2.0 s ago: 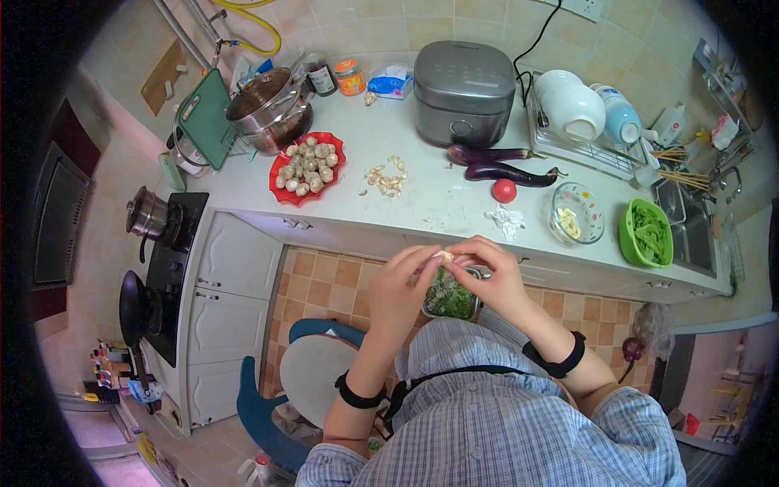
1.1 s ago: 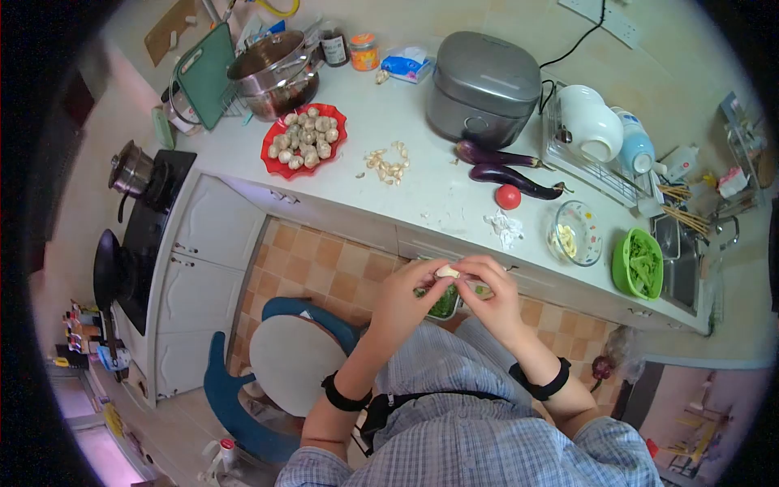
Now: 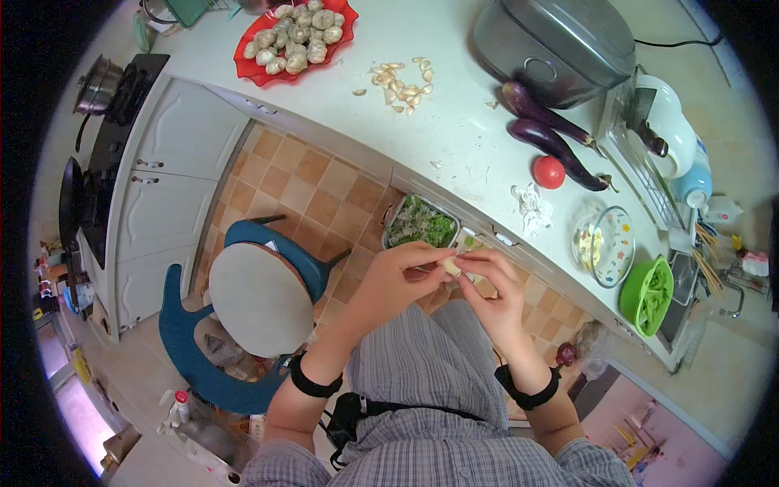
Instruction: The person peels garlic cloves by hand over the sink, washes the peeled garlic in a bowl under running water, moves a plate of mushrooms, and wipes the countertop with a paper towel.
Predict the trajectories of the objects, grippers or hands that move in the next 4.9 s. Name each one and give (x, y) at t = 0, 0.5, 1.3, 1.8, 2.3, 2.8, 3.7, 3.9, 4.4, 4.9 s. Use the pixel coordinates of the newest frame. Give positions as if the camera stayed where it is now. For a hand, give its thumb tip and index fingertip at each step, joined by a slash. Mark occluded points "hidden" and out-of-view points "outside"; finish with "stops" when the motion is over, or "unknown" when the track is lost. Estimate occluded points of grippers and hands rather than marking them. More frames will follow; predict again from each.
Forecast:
left hand: (445, 271)/(453, 252) (445, 269)/(454, 247) (439, 275)/(451, 251) (427, 273)/(439, 249) (433, 270)/(442, 249) (432, 277)/(443, 251) (431, 271)/(430, 264) (428, 268)/(426, 262) (431, 270)/(435, 247) (434, 276)/(449, 250)

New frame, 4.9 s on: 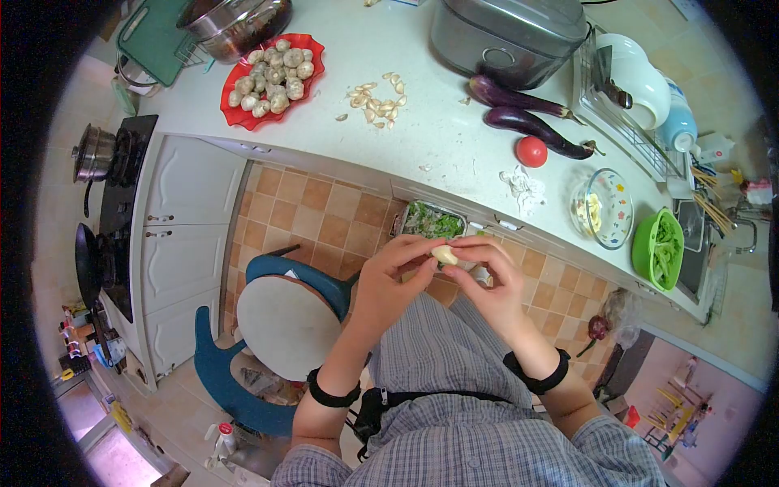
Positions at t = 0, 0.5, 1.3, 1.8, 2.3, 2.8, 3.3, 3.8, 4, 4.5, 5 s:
garlic clove: (444, 254) (442, 251) (440, 253) (440, 259) (445, 265) (435, 274) (413, 282) (403, 285) (404, 284) (411, 266) (412, 263)
left hand: (433, 265)/(441, 239) (431, 255)/(432, 239) (429, 253)/(434, 241) (428, 257)/(431, 249) (437, 261)/(441, 254) (424, 276)/(428, 265) (399, 286)/(403, 275) (393, 288)/(389, 280) (390, 286)/(389, 277) (394, 270)/(395, 262) (398, 263)/(397, 258)
right hand: (448, 271)/(457, 252) (441, 265)/(451, 245) (437, 266)/(450, 249) (436, 274)/(448, 255) (440, 279)/(451, 262) (433, 288)/(443, 269) (411, 296)/(418, 273) (405, 297)/(408, 278) (405, 296)/(406, 277) (424, 278)/(412, 257) (423, 275)/(413, 254)

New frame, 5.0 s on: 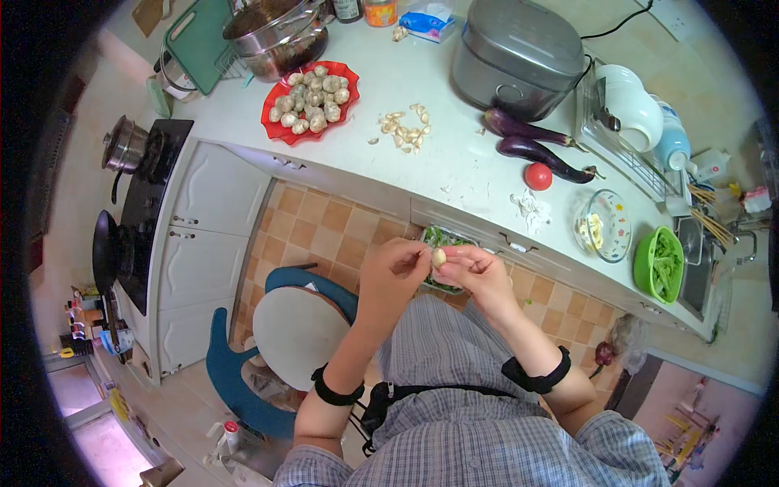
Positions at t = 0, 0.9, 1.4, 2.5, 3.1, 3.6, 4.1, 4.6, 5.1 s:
garlic clove: (438, 257) (443, 249) (444, 256) (444, 269) (447, 273) (451, 277) (453, 273) (452, 270) (447, 267)
left hand: (427, 255)/(426, 252) (432, 252)/(435, 238) (433, 255)/(437, 246) (432, 265)/(436, 259) (435, 271)/(439, 263) (440, 275)/(444, 267) (441, 270)/(445, 260) (437, 272)/(440, 262) (435, 267)/(432, 259)
right hand: (447, 267)/(439, 251) (451, 261)/(444, 242) (452, 268)/(445, 251) (452, 280)/(445, 264) (455, 282)/(447, 266) (459, 288)/(452, 272) (462, 282)/(453, 266) (460, 280)/(453, 264) (455, 277)/(450, 259)

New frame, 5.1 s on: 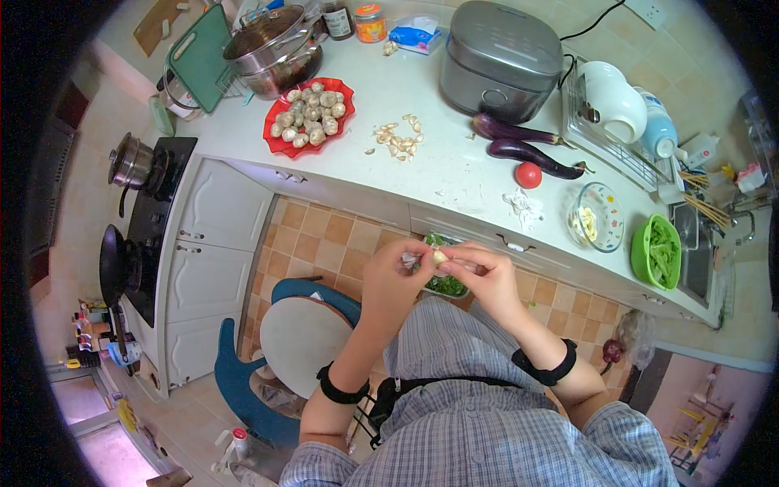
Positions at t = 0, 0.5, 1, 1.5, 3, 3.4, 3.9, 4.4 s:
garlic clove: (439, 257) (444, 250) (444, 259) (447, 263) (455, 250) (464, 253) (494, 259) (581, 322)
left hand: (428, 257)/(425, 250) (436, 258)/(434, 246) (433, 260)/(435, 254) (435, 263)/(439, 258) (443, 266)/(436, 256) (446, 260)/(443, 255) (476, 271)/(481, 252) (575, 323)/(581, 314)
right hand: (448, 266)/(442, 250) (453, 259)/(444, 246) (449, 267)/(444, 252) (451, 271)/(444, 257) (468, 258)/(456, 242) (472, 259)/(455, 248) (507, 259)/(485, 261) (590, 320)/(568, 320)

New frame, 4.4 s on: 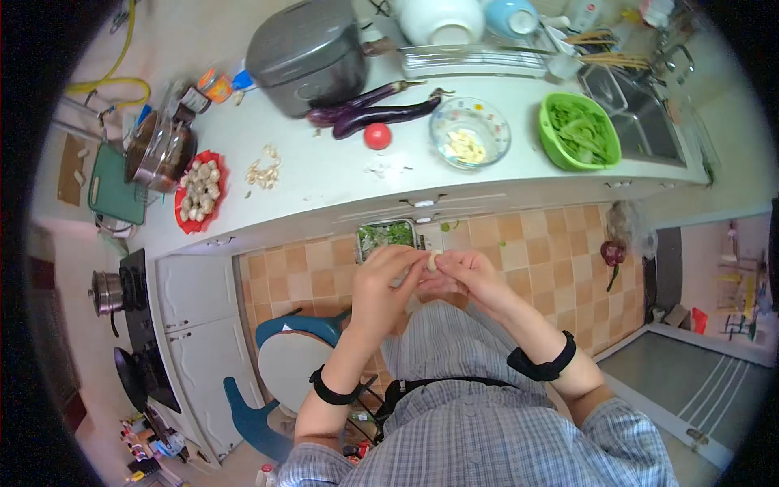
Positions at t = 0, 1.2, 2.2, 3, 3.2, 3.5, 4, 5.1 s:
garlic clove: (432, 262) (698, 239) (702, 150) (678, 111) (679, 110) (683, 108) stops
left hand: (422, 267)/(422, 254) (697, 234)/(698, 232) (702, 147)/(702, 145) (678, 109)/(676, 107) (680, 108)/(678, 105) (684, 106)/(683, 104) (689, 109)/(688, 105) (691, 108)/(690, 103)
right hand: (442, 256)/(423, 265) (700, 242)/(691, 236) (703, 156)/(698, 145) (679, 117)/(672, 108) (680, 115)/(672, 106) (684, 115)/(677, 104) stops

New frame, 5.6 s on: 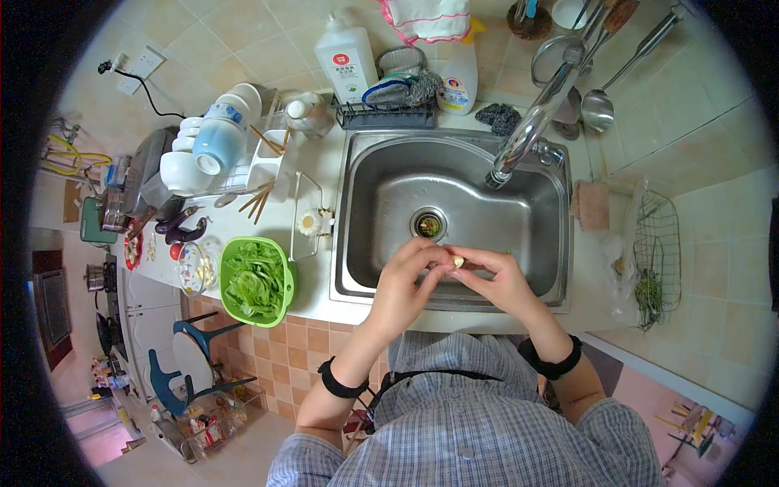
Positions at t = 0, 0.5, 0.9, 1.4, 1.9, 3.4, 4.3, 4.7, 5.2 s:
garlic clove: (458, 262) (455, 267) (448, 280) (451, 289) (454, 273) (464, 261) (466, 265) (473, 268) hidden
left hand: (446, 269)/(448, 259) (443, 274)/(443, 264) (437, 283)/(441, 276) (438, 290)/(440, 285) (433, 281)/(431, 273) (432, 267)/(431, 260) (446, 267)/(450, 259) (428, 254)/(427, 238) (425, 214)/(436, 214)
right hand: (457, 275)/(449, 247) (452, 279)/(442, 256) (449, 291)/(442, 268) (452, 303)/(441, 286) (459, 285)/(441, 267) (474, 257)/(451, 258) (474, 258)/(453, 253) (475, 257)/(456, 252) (538, 178)/(533, 190)

